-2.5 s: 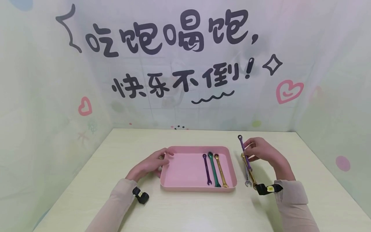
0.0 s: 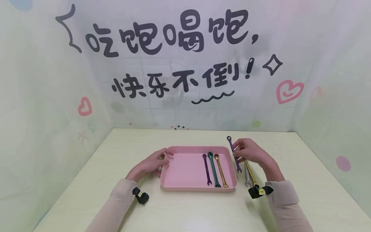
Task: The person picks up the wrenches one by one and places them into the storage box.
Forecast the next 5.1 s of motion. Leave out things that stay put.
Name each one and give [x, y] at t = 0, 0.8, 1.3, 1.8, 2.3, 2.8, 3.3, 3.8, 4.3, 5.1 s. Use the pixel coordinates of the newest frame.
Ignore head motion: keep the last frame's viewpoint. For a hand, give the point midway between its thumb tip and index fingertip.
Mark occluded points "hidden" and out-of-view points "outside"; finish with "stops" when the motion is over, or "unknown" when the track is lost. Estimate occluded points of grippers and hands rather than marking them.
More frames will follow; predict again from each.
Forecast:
purple wrench: [234, 154] [233, 154] [233, 155] [231, 155] [229, 155] [225, 157] [223, 157] [221, 158] [220, 158] [216, 157]
right hand: [227, 152] [226, 152] [225, 152] [223, 152] [221, 152] [218, 154] [216, 154] [214, 154] [212, 154] [209, 154]

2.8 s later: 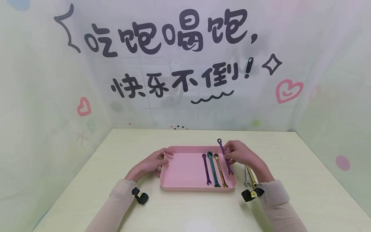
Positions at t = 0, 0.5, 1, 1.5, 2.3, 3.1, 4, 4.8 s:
purple wrench: [225, 157] [223, 157] [221, 158] [219, 158] [216, 157] [211, 157] [203, 161] [200, 169]
right hand: [218, 154] [215, 154] [213, 154] [212, 154] [208, 153] [204, 154] [197, 157] [195, 164]

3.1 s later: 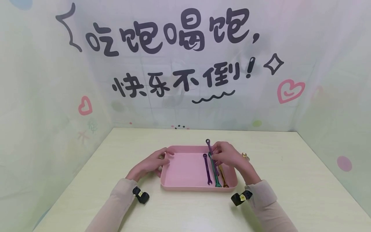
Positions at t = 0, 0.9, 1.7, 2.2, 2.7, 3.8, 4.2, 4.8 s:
purple wrench: [212, 157] [204, 161] [201, 168] stops
right hand: [205, 154] [198, 157] [196, 163] [197, 164] [197, 161] [209, 152] [215, 151] [234, 150]

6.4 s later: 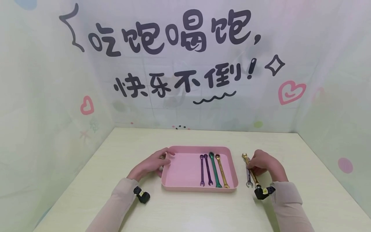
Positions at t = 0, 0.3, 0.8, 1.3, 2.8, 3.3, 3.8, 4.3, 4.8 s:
gold wrench: [252, 171] [252, 170] [252, 167] [250, 161] [241, 154] [240, 153] [237, 153] stops
right hand: [244, 167] [244, 167] [245, 163] [243, 157] [233, 148] [232, 148] [230, 148] stops

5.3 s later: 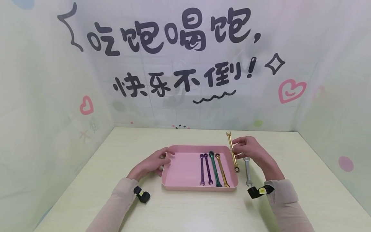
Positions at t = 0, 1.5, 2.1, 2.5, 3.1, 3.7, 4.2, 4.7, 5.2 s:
gold wrench: [233, 152] [225, 153] [221, 153] [220, 153] [217, 154] [208, 158] [202, 163] [198, 167] [197, 168]
right hand: [226, 146] [218, 147] [214, 147] [213, 148] [210, 148] [203, 152] [195, 156] [192, 161] [192, 162]

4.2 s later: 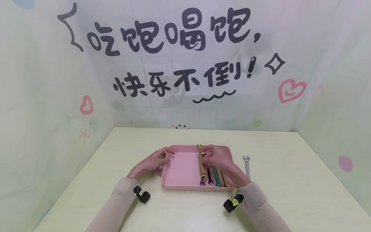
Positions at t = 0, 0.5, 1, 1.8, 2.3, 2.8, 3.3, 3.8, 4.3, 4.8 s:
gold wrench: [202, 163] [198, 166] [197, 168] stops
right hand: [195, 156] [192, 161] [192, 162] [190, 166] [190, 169] [190, 170] [197, 159] [212, 148] [226, 146] [240, 157]

